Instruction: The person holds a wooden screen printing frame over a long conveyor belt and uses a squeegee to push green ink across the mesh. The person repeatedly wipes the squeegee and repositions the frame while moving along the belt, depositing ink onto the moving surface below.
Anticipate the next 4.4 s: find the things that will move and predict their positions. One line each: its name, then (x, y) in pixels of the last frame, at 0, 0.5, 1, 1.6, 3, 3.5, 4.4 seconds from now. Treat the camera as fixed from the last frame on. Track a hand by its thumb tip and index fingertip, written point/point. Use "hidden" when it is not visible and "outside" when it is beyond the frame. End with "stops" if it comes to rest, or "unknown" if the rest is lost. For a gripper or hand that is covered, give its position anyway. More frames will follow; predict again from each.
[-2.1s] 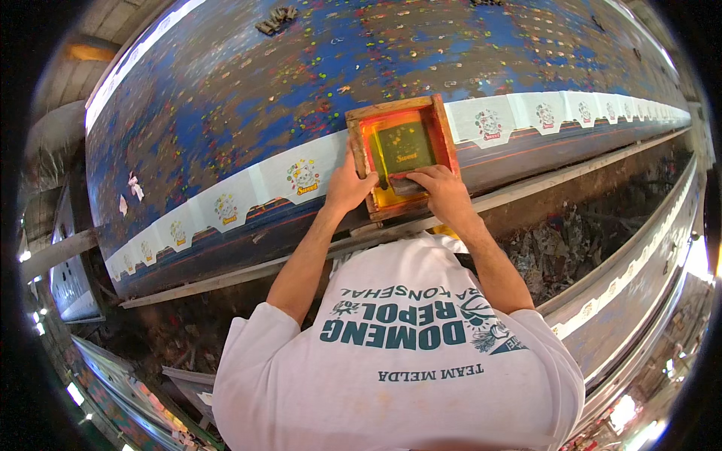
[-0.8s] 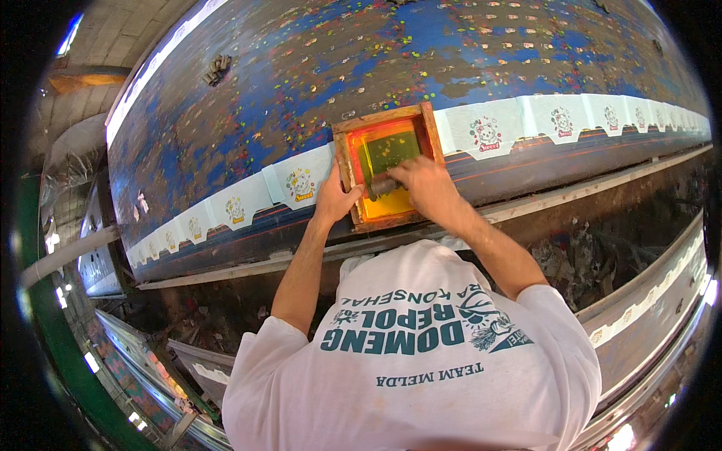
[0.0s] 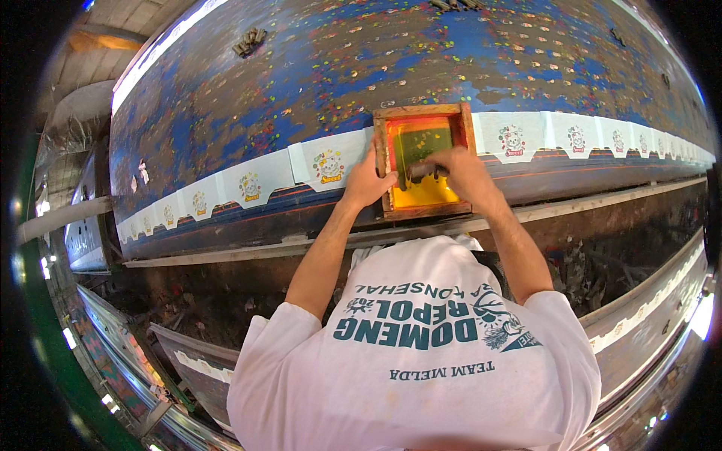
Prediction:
wooden screen printing frame: (425, 160) (429, 161) (429, 157) (499, 151) (500, 152) (505, 153) (532, 150)
small dark squeegee: (428, 169) (432, 177) (432, 186) (506, 178) (500, 182) (506, 123) (539, 178)
left hand: (394, 176)/(369, 137) (398, 175)/(373, 133) (396, 174)/(371, 134) (468, 166)/(446, 125) (471, 150)/(449, 125) (475, 150)/(453, 124) (506, 164)/(481, 121)
right hand: (446, 171)/(431, 159) (453, 184)/(435, 166) (454, 196)/(438, 177) (521, 191)/(510, 171) (517, 183)/(497, 177) (522, 131)/(510, 116) (555, 188)/(545, 171)

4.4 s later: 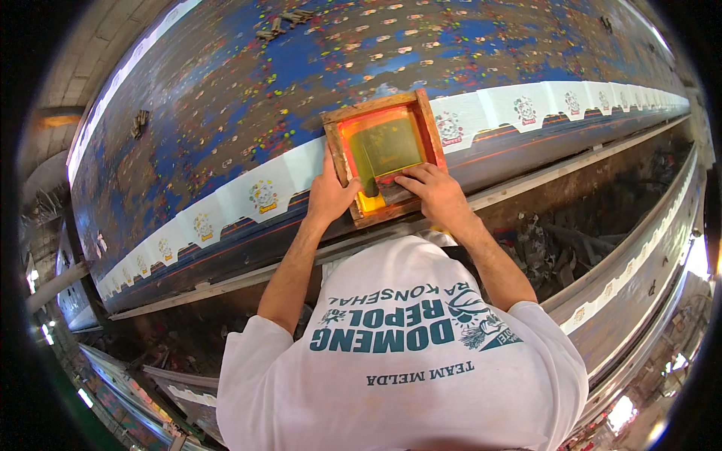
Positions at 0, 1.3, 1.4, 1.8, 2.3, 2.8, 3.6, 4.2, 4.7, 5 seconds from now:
wooden screen printing frame: (385, 157) (434, 138) (436, 138) (444, 138) (446, 139) (461, 131) (508, 118) stops
small dark squeegee: (396, 187) (437, 127) (442, 141) (448, 133) (455, 154) (469, 152) (518, 140) (523, 136) (507, 97) (510, 123)
left hand: (357, 180)/(324, 141) (410, 157)/(379, 120) (412, 157)/(381, 119) (417, 155)/(384, 118) (421, 158)/(386, 120) (433, 153)/(397, 115) (486, 135)/(458, 99) (492, 132)/(459, 96) (495, 129)/(463, 93) (486, 118)/(467, 97)
right hand: (423, 193)/(400, 178) (458, 131)/(437, 117) (463, 147)/(442, 133) (464, 135)/(449, 122) (477, 162)/(455, 145) (492, 164)/(474, 145) (533, 151)/(523, 134) (539, 145)/(526, 129) (521, 105)/(509, 89) (522, 123)/(508, 114)

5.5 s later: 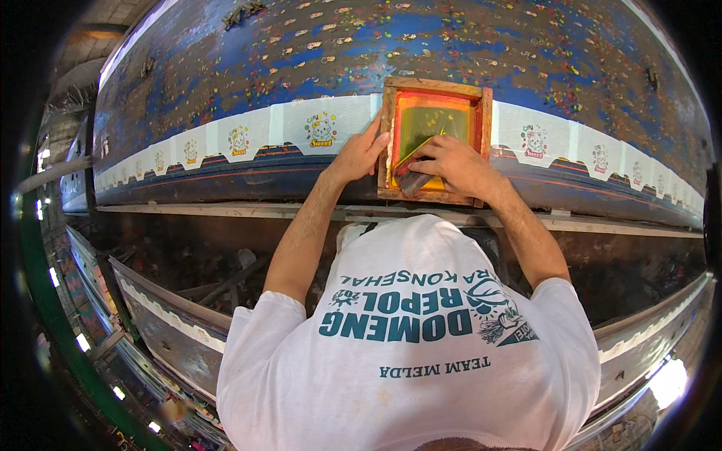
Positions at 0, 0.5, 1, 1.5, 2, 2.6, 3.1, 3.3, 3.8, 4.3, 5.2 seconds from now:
small dark squeegee: (417, 177) (416, 172) (417, 176) (416, 175) (416, 175) (421, 176) (431, 174) (450, 172) (444, 127) (448, 139) (472, 169)
left hand: (388, 133)/(381, 108) (386, 136)/(380, 108) (387, 136)/(379, 109) (388, 135)/(382, 108) (388, 135)/(381, 108) (388, 135)/(381, 108) (385, 135)/(378, 110) (386, 136)/(377, 108) (396, 142)/(383, 110) (402, 147)/(390, 116) (405, 158)/(394, 124)
right hand: (435, 175)/(413, 166) (431, 161)/(410, 160) (431, 163)/(409, 165) (428, 163)/(407, 166) (429, 164)/(404, 169) (433, 163)/(411, 169) (441, 161)/(422, 170) (467, 164)/(442, 165) (464, 146)/(450, 120) (463, 165)/(457, 133) (461, 179)/(478, 168)

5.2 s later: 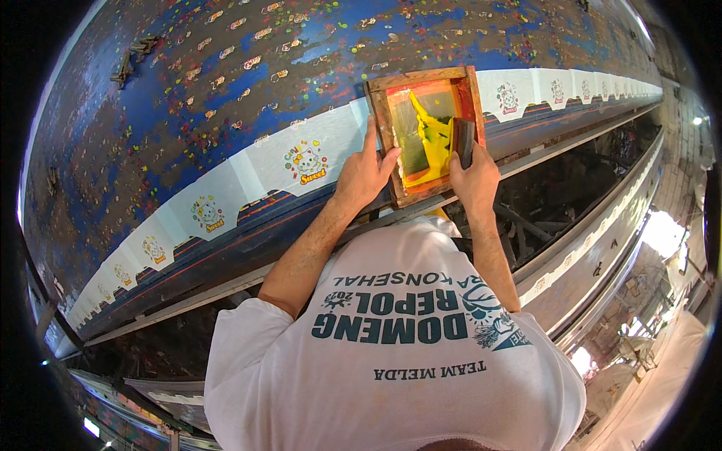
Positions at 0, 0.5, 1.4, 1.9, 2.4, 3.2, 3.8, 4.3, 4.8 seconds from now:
wooden screen printing frame: (426, 134) (424, 131) (422, 128) (422, 128) (419, 127) (484, 105) (476, 101) (487, 104) (494, 108)
small dark squeegee: (463, 142) (431, 110) (429, 131) (428, 121) (429, 154) (495, 128) (492, 138) (494, 96) (500, 78)
left hand: (398, 154)/(366, 120) (392, 147)/(360, 114) (389, 140)/(357, 115) (391, 139)/(354, 113) (388, 151)/(345, 108) (453, 122)/(429, 79) (456, 114)/(431, 78) (468, 116)/(437, 80) (475, 120)/(438, 85)
right hand: (456, 155)/(466, 140) (437, 125)/(437, 101) (453, 142)/(432, 125) (448, 133)/(436, 114) (454, 166)/(438, 144) (506, 143)/(502, 124) (505, 136)/(494, 128) (510, 105)/(498, 90) (514, 87)/(501, 74)

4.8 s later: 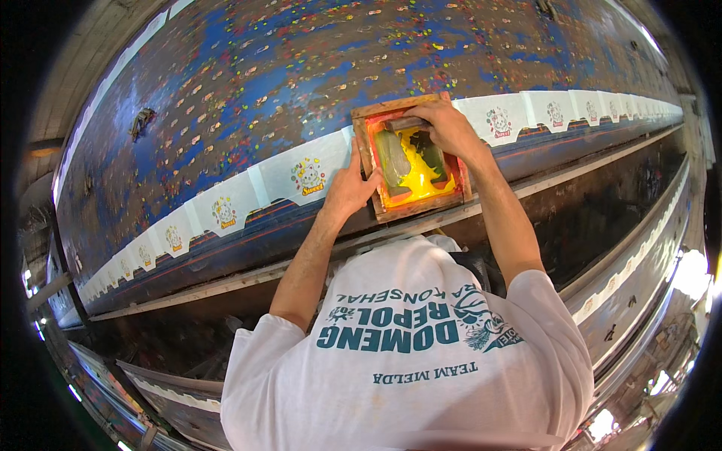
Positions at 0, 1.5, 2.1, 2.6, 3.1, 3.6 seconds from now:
wooden screen printing frame: (411, 157) (483, 131) (475, 131) (479, 132) (482, 134) (490, 133)
small dark squeegee: (407, 122) (494, 157) (487, 116) (489, 150) (483, 126) (496, 154)
left hand: (380, 172)/(348, 142) (453, 149)/(427, 109) (452, 148)/(426, 109) (457, 148)/(434, 108) (462, 149)/(431, 111) (466, 150)/(431, 117)
right hand: (428, 128)/(408, 117) (509, 169)/(498, 151) (499, 125)/(488, 111) (505, 154)/(492, 140) (502, 131)/(484, 119) (516, 165)/(501, 150)

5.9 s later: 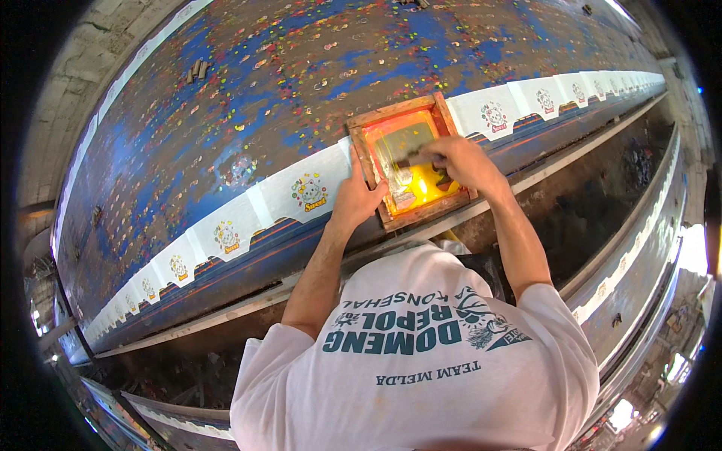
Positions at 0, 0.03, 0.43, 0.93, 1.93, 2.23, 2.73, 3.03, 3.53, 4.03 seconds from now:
wooden screen printing frame: (410, 160) (410, 160) (407, 157) (440, 138) (473, 126) (473, 127) (477, 128) (479, 128) (491, 121) (536, 108)
small dark squeegee: (419, 158) (416, 150) (416, 161) (452, 165) (493, 149) (476, 100) (490, 116) (485, 112) (501, 144) (550, 127)
left hand: (386, 183)/(347, 151) (386, 182)/(347, 150) (386, 180)/(347, 147) (411, 165)/(370, 127) (458, 144)/(423, 108) (458, 143)/(423, 108) (459, 145)/(423, 110) (461, 145)/(424, 112) (466, 141)/(433, 104) (516, 124)/(488, 91)
right hand: (442, 163)/(424, 152) (438, 154)/(420, 143) (440, 163)/(420, 150) (475, 171)/(460, 155) (508, 149)/(496, 136) (492, 105)/(479, 93) (501, 121)/(490, 112) (498, 116)/(485, 106) (519, 153)/(506, 137) (558, 134)/(551, 121)

